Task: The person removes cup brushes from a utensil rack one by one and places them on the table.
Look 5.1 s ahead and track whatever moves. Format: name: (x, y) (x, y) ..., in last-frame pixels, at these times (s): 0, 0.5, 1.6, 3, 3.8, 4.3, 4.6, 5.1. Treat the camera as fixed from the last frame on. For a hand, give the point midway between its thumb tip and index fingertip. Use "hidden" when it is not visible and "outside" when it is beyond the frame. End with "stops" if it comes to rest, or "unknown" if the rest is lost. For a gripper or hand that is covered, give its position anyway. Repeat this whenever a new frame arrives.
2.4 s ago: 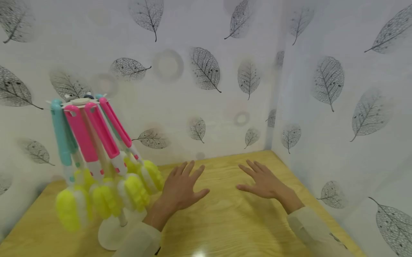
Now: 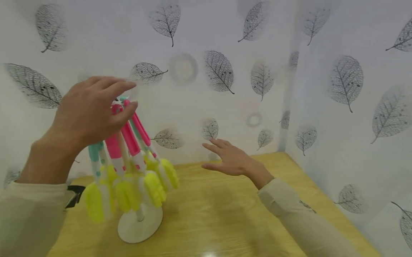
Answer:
slim pink-handled yellow sponge brush: (152, 150) (152, 150) (150, 148) (183, 156) (191, 187) (191, 199) (191, 202) (187, 204)
white rotating utensil rack: (130, 175) (129, 171) (127, 168) (130, 169) (128, 167) stops
left hand: (133, 96) (121, 102) (119, 99) (119, 99) (119, 98) (119, 98) (122, 99) (115, 103)

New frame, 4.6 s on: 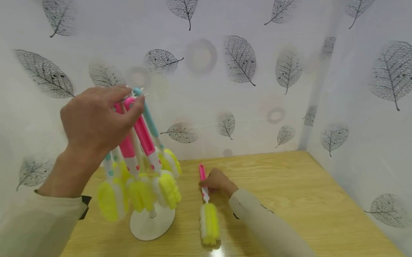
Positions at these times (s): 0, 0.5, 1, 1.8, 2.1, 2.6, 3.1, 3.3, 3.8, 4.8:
slim teal-handled yellow sponge brush: (158, 140) (158, 140) (158, 140) (160, 146) (160, 147) (184, 144) (224, 171) (224, 184) (220, 198) (219, 199)
left hand: (134, 92) (127, 96) (124, 93) (120, 96) (120, 95) (129, 104) (129, 99) (127, 97) (128, 99) (127, 95)
right hand: (204, 188) (204, 186) (198, 160) (150, 139) (151, 143) (176, 133) (217, 154) (218, 168) (216, 185) (217, 183)

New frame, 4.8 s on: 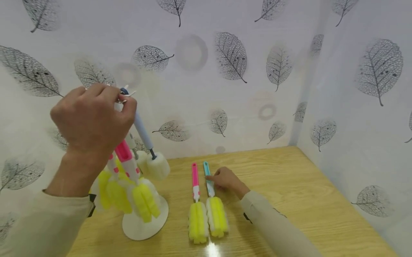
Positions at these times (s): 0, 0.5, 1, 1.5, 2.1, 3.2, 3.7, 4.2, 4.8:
blue-handled white sponge brush: (147, 140) (147, 140) (147, 140) (147, 146) (142, 152) (220, 144) (234, 166) (231, 188) (230, 195)
left hand: (115, 93) (113, 95) (113, 94) (108, 96) (105, 97) unknown
right hand: (210, 181) (203, 161) (164, 137) (142, 136) (138, 144) (217, 126) (232, 149) (226, 172) (225, 180)

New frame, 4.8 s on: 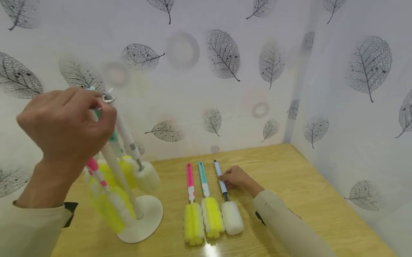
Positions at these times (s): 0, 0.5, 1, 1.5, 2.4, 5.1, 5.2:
white-handled white sponge brush: (132, 146) (132, 146) (132, 146) (132, 146) (127, 152) (245, 189) (244, 189)
left hand: (90, 106) (83, 107) (79, 108) (80, 95) (85, 98) (86, 104) (85, 104)
right hand: (219, 180) (219, 181) (219, 181) (224, 175) (132, 142) (239, 174) (238, 175)

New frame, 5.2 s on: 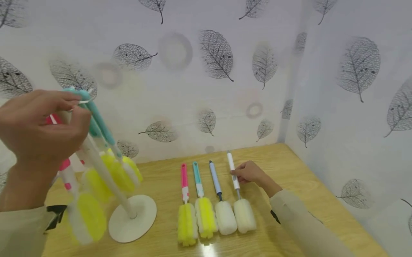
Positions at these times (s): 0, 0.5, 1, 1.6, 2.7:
left hand: (72, 104) (63, 102) (61, 99) (82, 101) (75, 97)
right hand: (232, 175) (230, 180) (231, 179) (217, 158) (110, 141)

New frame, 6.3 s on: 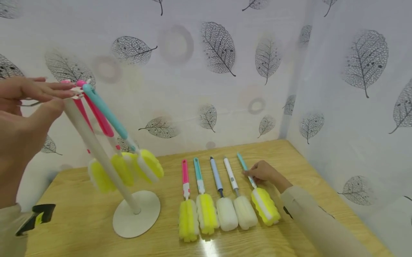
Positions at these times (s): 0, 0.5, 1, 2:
right hand: (247, 176) (251, 172) (227, 149) (119, 133)

